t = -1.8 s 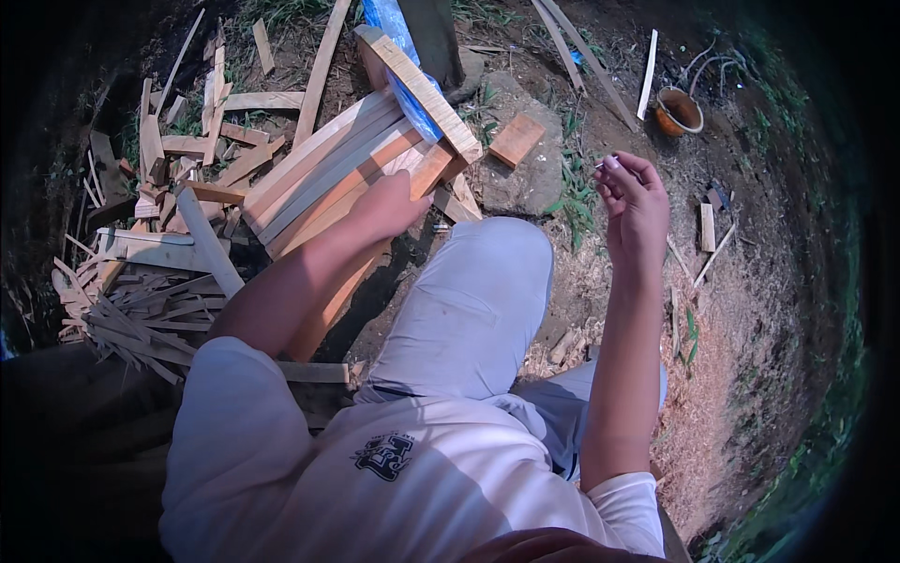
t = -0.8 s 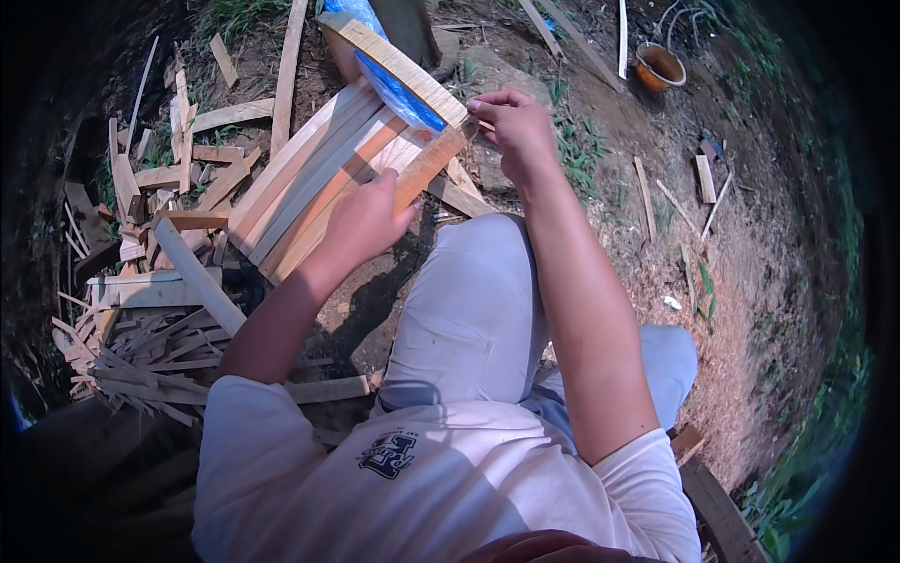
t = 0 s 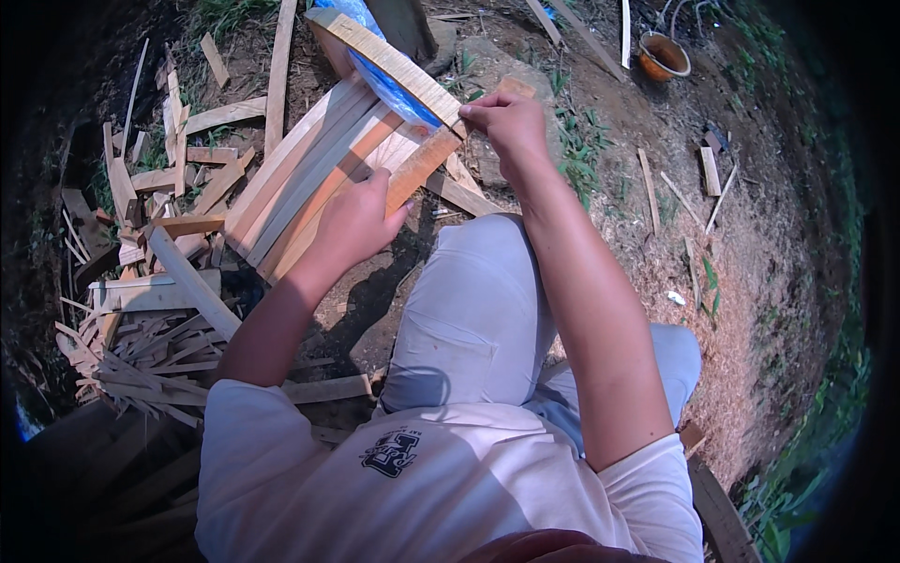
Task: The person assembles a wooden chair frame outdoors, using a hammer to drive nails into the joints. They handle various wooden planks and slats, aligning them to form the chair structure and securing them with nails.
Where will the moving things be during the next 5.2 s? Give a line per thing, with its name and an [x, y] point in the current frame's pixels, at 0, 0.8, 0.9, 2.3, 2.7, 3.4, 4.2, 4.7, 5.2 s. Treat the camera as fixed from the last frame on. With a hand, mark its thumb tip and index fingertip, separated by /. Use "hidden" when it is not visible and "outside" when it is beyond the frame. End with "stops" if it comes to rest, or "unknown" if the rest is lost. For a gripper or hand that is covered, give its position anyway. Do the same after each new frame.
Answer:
metal nail: [456, 121] [449, 123] [449, 121] [447, 123] [449, 123] [453, 123] [479, 135] stops
right hand: [465, 112]/[469, 111] [457, 115]/[469, 116] [456, 116]/[467, 116] [457, 116]/[478, 116] [462, 116]/[469, 123] [466, 127]/[473, 115] [492, 134]/[489, 136] [480, 135]/[475, 141] [491, 134]/[482, 140]

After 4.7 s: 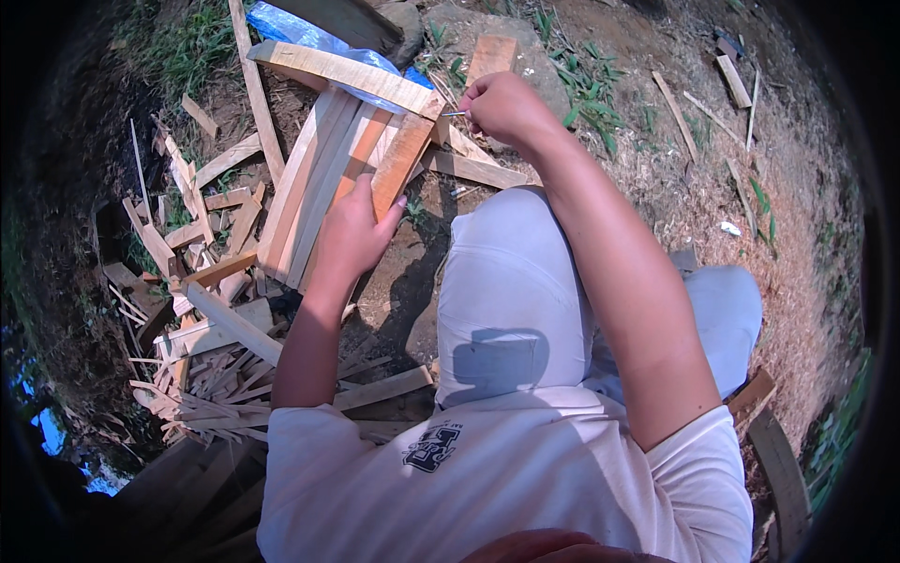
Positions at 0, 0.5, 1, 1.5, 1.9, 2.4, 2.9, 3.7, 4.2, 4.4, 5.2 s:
orange-brown wooden rail: [382, 193] [380, 195] [381, 194] [381, 192] [382, 192] [382, 193] [381, 193] [385, 194] [398, 195] [353, 279] [364, 266]
metal nail: [454, 114] [459, 110] [454, 110] [432, 116] [431, 115] [431, 115] [430, 114] [429, 117] [440, 135] hidden hidden
left hand: [401, 200]/[373, 191] [400, 200]/[373, 189] [400, 200]/[374, 183] [399, 200]/[372, 183] [399, 200]/[372, 183] [401, 201]/[369, 183] [401, 200]/[371, 183] [402, 201]/[375, 187] [413, 206]/[386, 190] [420, 197]/[395, 184] [424, 195]/[399, 180]
right hand: [465, 107]/[463, 114] [475, 103]/[469, 111] [473, 105]/[463, 109] [449, 105]/[459, 95] [446, 107]/[457, 94] [444, 107]/[455, 93] [443, 109]/[452, 94] [442, 112]/[450, 99] [456, 138]/[419, 115] [480, 133]/[426, 101] [476, 124]/[431, 95]

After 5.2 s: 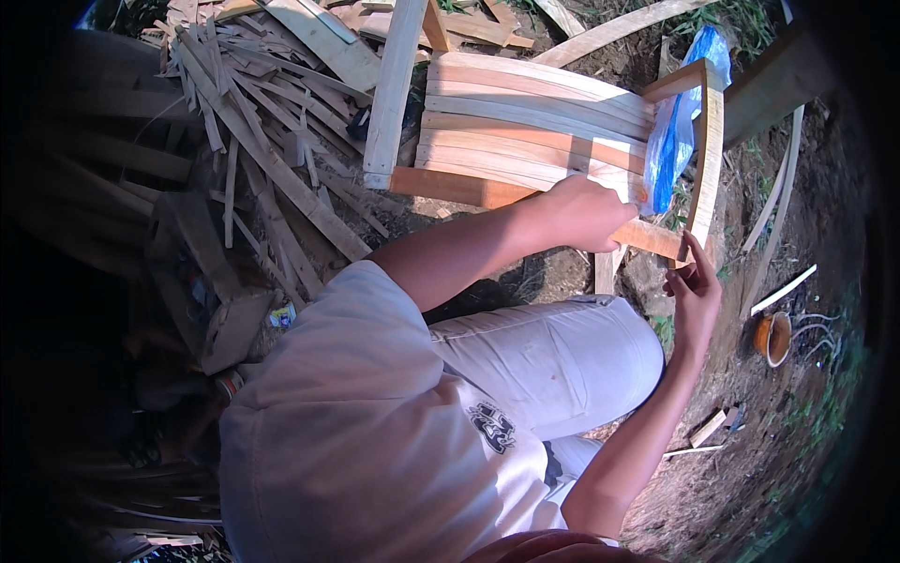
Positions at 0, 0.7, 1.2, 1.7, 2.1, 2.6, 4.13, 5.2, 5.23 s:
slatted wooden chair frame: [534, 127] [534, 127] [534, 127] [534, 127] [534, 127] [538, 120] [448, 136] [590, 157] [587, 167]
orange-brown wooden rail: [513, 196] [515, 192] [513, 191] [510, 189] [481, 182] [567, 187] [709, 402] [732, 374] [736, 369]
left hand: [610, 248]/[613, 219] [610, 246]/[614, 217] [611, 245]/[616, 217] [607, 246]/[610, 217] [598, 222]/[601, 187] [407, 215]/[403, 163] outside [786, 288]/[796, 253] [785, 288]/[797, 252]
right hand: [671, 277]/[687, 234] [670, 278]/[683, 233] [670, 278]/[684, 233] [639, 284]/[656, 214] [636, 261]/[649, 212] [645, 222]/[655, 187] [714, 447]/[738, 421] [733, 425]/[759, 410] [737, 421]/[763, 406]

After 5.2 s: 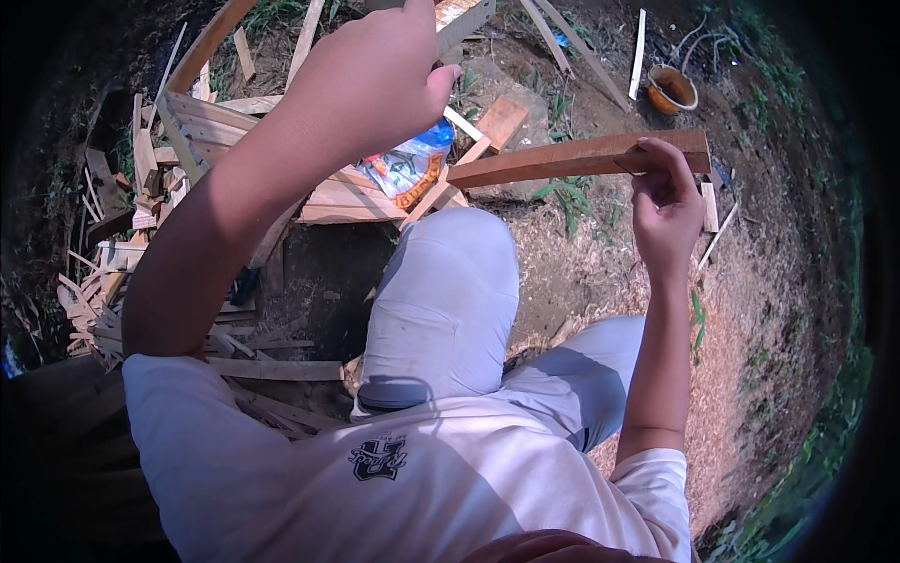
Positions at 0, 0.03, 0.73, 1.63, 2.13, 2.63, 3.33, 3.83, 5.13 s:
slatted wooden chair frame: [307, 183] [312, 190] [284, 179] stops
orange-brown wooden rail: [579, 158] [577, 150] [519, 126] [484, 125] [466, 119] [448, 113] [441, 112] [444, 110] [434, 104]
left hand: [449, 65]/[418, 42] [449, 66]/[418, 40] [500, 250]/[498, 177] [506, 144]/[494, 133] [482, 119]/[470, 104] [470, 115]/[460, 100] [467, 118]/[457, 98] [466, 119]/[456, 99] [471, 133]/[451, 120]
right hand: [645, 184]/[644, 144] [643, 177]/[641, 136] [561, 141]/[536, 99] [606, 159]/[605, 120] [520, 179]/[517, 161] [464, 182]/[462, 165] [459, 182]/[456, 171] [458, 181]/[454, 170] [484, 44]/[469, 22]

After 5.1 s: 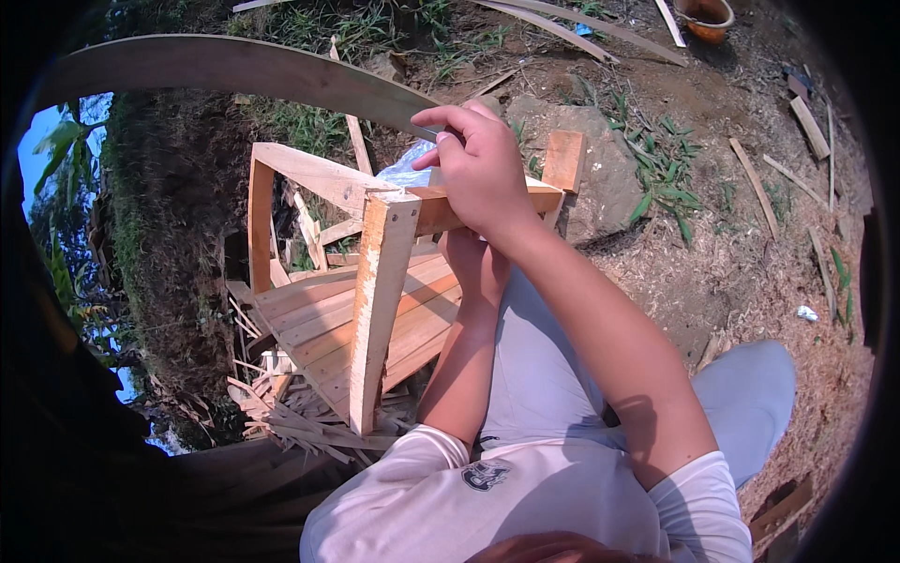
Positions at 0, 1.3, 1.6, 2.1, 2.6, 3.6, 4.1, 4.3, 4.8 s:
slatted wooden chair frame: [380, 310] [397, 294] [408, 293] [414, 291] [417, 287] [427, 289] [431, 286] [431, 288] [422, 291]
orange-brown wooden rail: [450, 210] [449, 204] [453, 206] [483, 213] [477, 207] [496, 215] stops
metal nail: hidden hidden hidden [464, 135] [469, 144] [487, 173] [475, 168] [472, 172] [459, 174]
left hand: [508, 210]/[488, 203] [421, 220]/[409, 178] [438, 223]/[424, 176] [468, 225]/[451, 173] [465, 235]/[456, 179] [466, 233]/[456, 170] [470, 230]/[457, 167] [472, 232]/[455, 165] [469, 233]/[446, 165]
right hand: [446, 136]/[420, 124] [460, 133]/[437, 126] [466, 137]/[442, 132] [474, 137]/[452, 133] [486, 143]/[463, 137] [510, 156]/[480, 143] [495, 150]/[468, 135] [497, 159]/[463, 144] [487, 163]/[451, 146]

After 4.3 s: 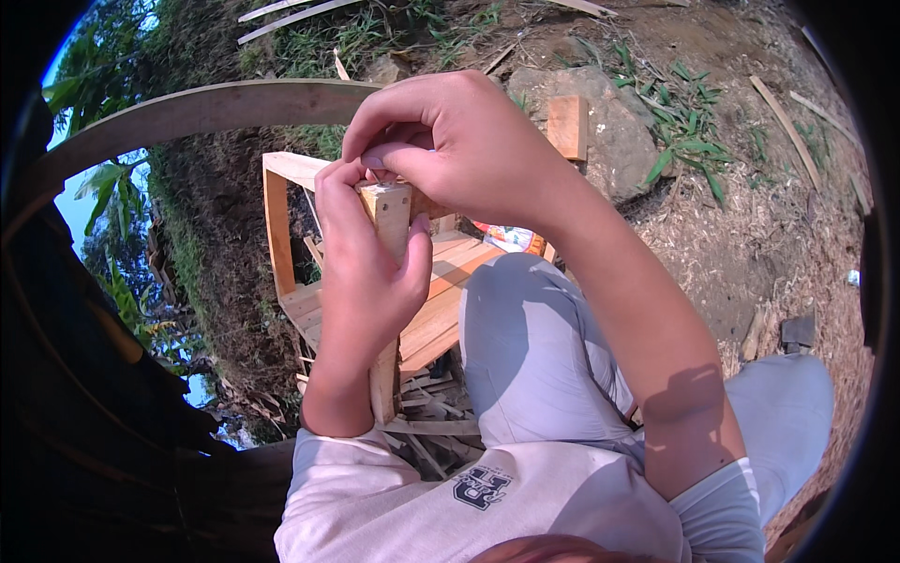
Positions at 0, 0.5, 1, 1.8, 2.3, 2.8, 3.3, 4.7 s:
slatted wooden chair frame: [436, 274] [435, 284] [428, 290] [423, 293] [421, 292] [420, 289] [423, 290] [425, 302]
orange-brown wooden rail: [432, 205] [432, 208] [436, 200] [428, 202] [427, 203] [429, 203] [431, 202] [479, 185]
left hand: [414, 221]/[373, 166] [413, 222]/[367, 169] [408, 214]/[370, 168] [407, 212]/[365, 164] [408, 213]/[365, 166] [409, 212]/[365, 164] [409, 216]/[367, 166] [397, 187]/[367, 142]
right hand: [388, 156]/[357, 151] [387, 160]/[354, 154] [404, 170]/[379, 161] [406, 182]/[381, 169] [407, 185]/[383, 170] [404, 182]/[392, 161] [403, 180]/[398, 169] unknown

